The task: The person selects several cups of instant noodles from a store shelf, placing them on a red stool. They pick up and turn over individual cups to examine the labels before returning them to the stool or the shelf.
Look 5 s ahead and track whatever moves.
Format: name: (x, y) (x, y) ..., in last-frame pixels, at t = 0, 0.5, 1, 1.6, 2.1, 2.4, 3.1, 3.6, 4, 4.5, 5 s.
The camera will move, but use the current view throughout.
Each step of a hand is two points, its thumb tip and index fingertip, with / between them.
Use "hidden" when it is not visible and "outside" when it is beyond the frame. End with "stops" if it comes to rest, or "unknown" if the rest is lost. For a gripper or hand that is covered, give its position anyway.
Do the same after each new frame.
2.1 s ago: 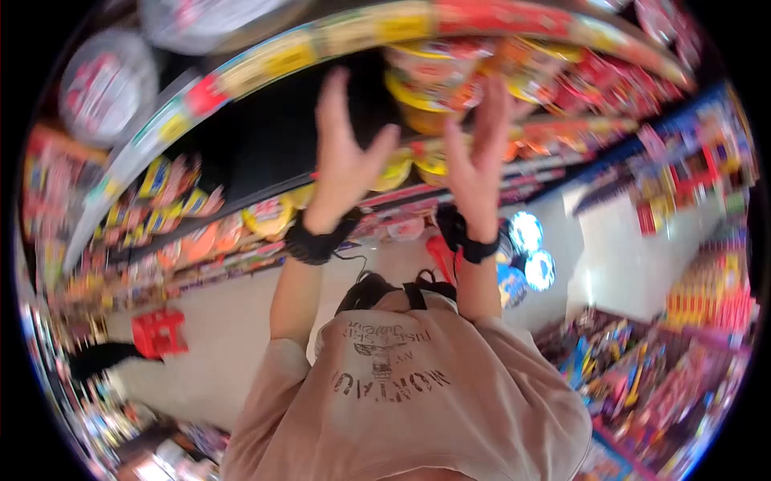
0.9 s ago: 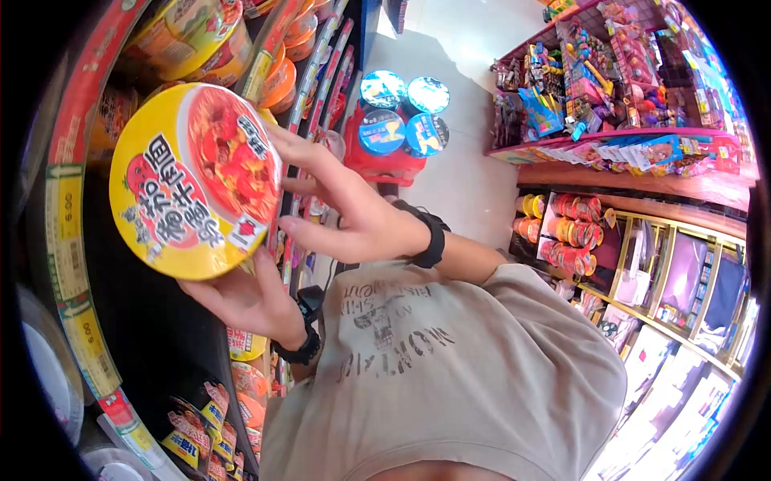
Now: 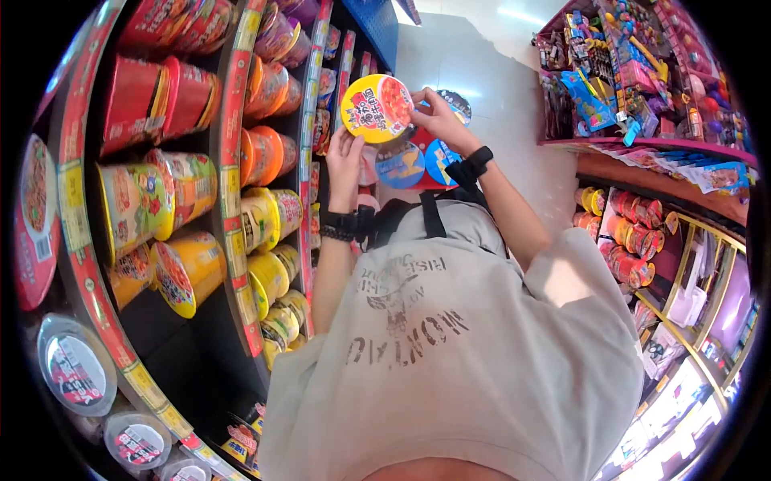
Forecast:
yellow-lidded orange instant noodle cup: (189, 272) (189, 272) (189, 272) (185, 270) (178, 299) (209, 298) (411, 110) (455, 90) (445, 103) stops
left hand: (362, 137)/(351, 122) (380, 126)/(376, 111) (313, 219)/(298, 203) (208, 278)/(174, 306) (210, 279)/(179, 331) (242, 281)/(206, 337) (434, 151)/(373, 117) (452, 126)/(437, 89) (443, 130)/(431, 101) (449, 139)/(446, 107) (428, 158)/(425, 132)
right hand: (406, 112)/(408, 102) (413, 111)/(417, 105) (384, 133)/(376, 127) (240, 269)/(202, 246) (228, 300)/(182, 266) (262, 292)/(219, 264) (451, 128)/(454, 111) (481, 96)/(485, 98) (472, 109)/(475, 107) (478, 101)/(480, 95) (474, 108)/(482, 97)

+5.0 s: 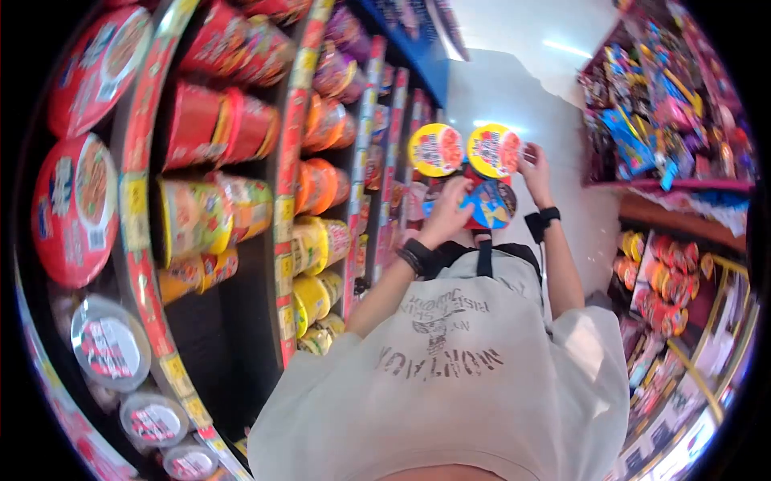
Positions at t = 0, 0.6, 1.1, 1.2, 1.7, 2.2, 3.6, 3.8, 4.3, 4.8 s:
yellow-lidded green instant noodle cup: (193, 219) (193, 219) (193, 219) (193, 219) (197, 234) (316, 284) (442, 208) stops
yellow-lidded green instant noodle cup: (243, 206) (243, 206) (243, 206) (243, 206) (243, 206) (243, 206) (243, 206) (243, 206) (227, 205) (244, 254)
left hand: (471, 205)/(470, 180) (306, 252)/(297, 239) (218, 264)/(195, 258) (217, 261)/(192, 255) (219, 269)/(194, 260) (343, 310)/(292, 286) (424, 232)/(406, 212) (364, 251)/(352, 235) (205, 255)/(203, 246) (232, 316)/(215, 295)
right hand: (517, 156)/(525, 144) (466, 185)/(457, 173) (275, 278)/(259, 232) (255, 278)/(236, 227) (234, 285)/(204, 231) (342, 317)/(326, 261) (463, 226)/(464, 193) (451, 223)/(449, 203) (253, 253)/(241, 208) (274, 301)/(254, 254)

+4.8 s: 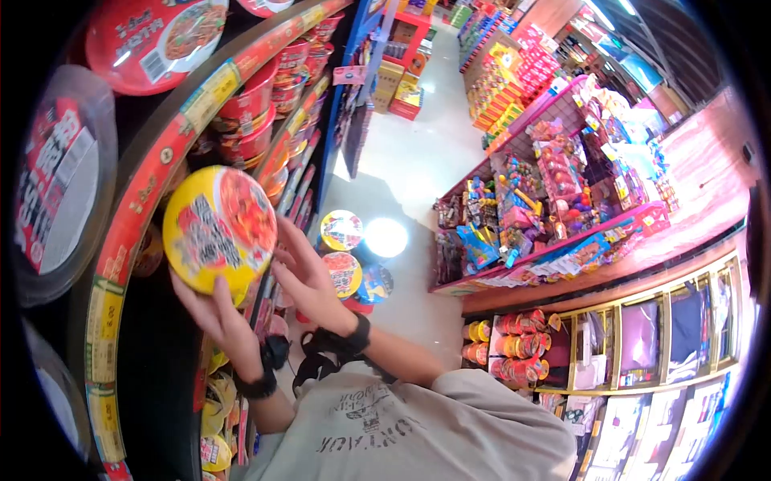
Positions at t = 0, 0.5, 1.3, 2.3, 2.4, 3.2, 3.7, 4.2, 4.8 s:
yellow-lidded green instant noodle cup: (220, 232) (388, 268) (387, 279) stops
yellow-lidded orange instant noodle cup: (132, 226) (132, 226) (132, 226) (132, 226) (132, 226) (132, 265) (133, 272) (281, 255) (348, 216)
left hand: (215, 275)/(179, 256) (380, 295)/(358, 267) (376, 288)/(369, 282) (276, 271)/(262, 259) (216, 278)/(198, 265) (95, 265)/(86, 258) (127, 290)/(95, 286) (280, 315)/(234, 289) (338, 237)/(327, 221)
right hand: (274, 269)/(278, 215) (414, 289)/(415, 270) (401, 288)/(402, 282) (364, 291)/(354, 285) (338, 296)/(324, 291) (123, 242)/(115, 218) (162, 293)/(146, 218) (334, 282)/(327, 229) (368, 227)/(371, 215)

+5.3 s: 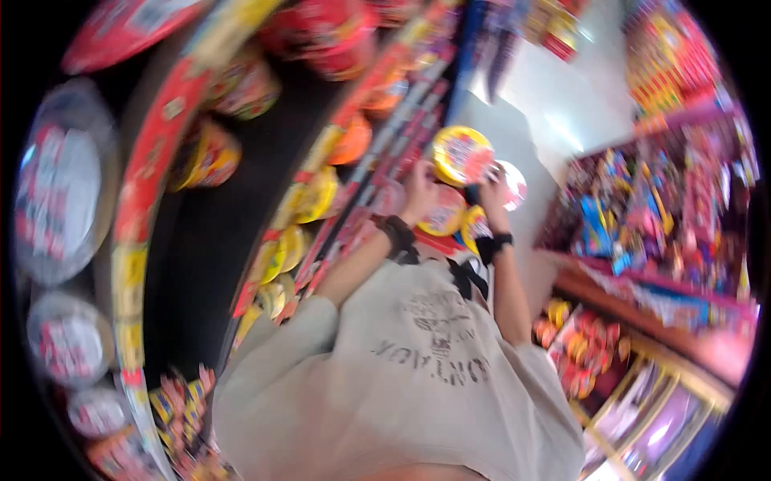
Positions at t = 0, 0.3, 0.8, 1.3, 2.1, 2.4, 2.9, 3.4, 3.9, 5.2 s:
yellow-lidded orange instant noodle cup: (206, 155) (206, 155) (206, 155) (216, 165) (375, 201) (484, 200) (520, 184) (513, 178) stops
left hand: (431, 184)/(431, 164) (369, 201)/(359, 176) (204, 230)/(181, 214) (185, 189)/(177, 178) (349, 263)/(313, 227) (462, 234)/(448, 195) (512, 192)/(507, 177) (512, 189)/(509, 171) (600, 323)/(620, 302) (423, 352)/(448, 347)
right hand: (483, 181)/(491, 161) (453, 176)/(448, 169) (239, 185)/(225, 164) (198, 165)/(188, 135) (424, 239)/(427, 199) (518, 242)/(522, 217) (550, 208)/(546, 195) (539, 205)/(536, 189) (538, 226)/(535, 219) (492, 231)/(485, 225)

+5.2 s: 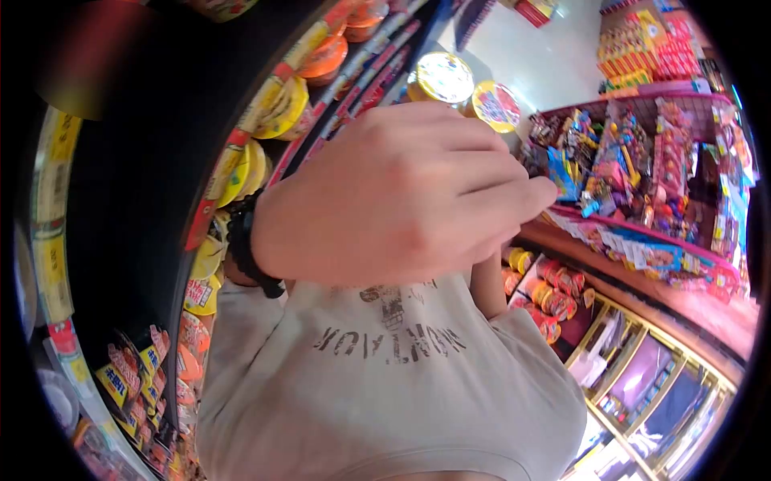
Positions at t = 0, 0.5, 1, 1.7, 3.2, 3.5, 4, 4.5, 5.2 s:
yellow-lidded green instant noodle cup: hidden hidden hidden outside (423, 113) (424, 127) (409, 138) stops
left hand: (482, 221)/(534, 193) (434, 406)/(471, 403) (290, 258)/(321, 245) (196, 14)/(181, 3) (403, 124)/(399, 96) (407, 135)/(406, 109) (395, 128)/(382, 101) (234, 8)/outside outside
right hand: (483, 149)/(476, 143) (414, 111)/(403, 109) (328, 65)/(315, 61) outside (429, 144)/(445, 134) (429, 155)/(442, 150) (444, 149)/(463, 138) (293, 22)/outside outside

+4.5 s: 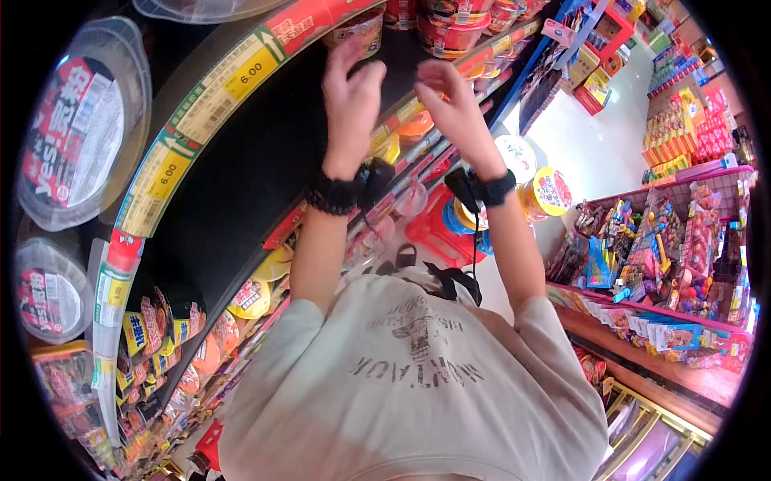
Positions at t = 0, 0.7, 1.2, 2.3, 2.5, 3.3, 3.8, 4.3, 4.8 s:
yellow-lidded green instant noodle cup: (359, 34) (365, 40) (371, 57) (590, 174) (599, 187) (617, 198) (614, 195) (608, 191) (607, 199)
left hand: (379, 62)/(361, 38) (343, 32)/(335, 28) (353, 85)/(324, 75) (585, 202)/(565, 128) (599, 210)/(584, 138) (612, 230)/(614, 164) (615, 225)/(606, 160) (611, 214)/(593, 151) (614, 210)/(600, 155)
right hand: (416, 89)/(422, 65) (366, 38)/(384, 3) (413, 109)/(432, 64) (601, 199)/(630, 188) (614, 206)/(637, 200) (631, 216)/(645, 208) (630, 217)/(643, 206) (629, 218)/(640, 199) (629, 227)/(642, 201)

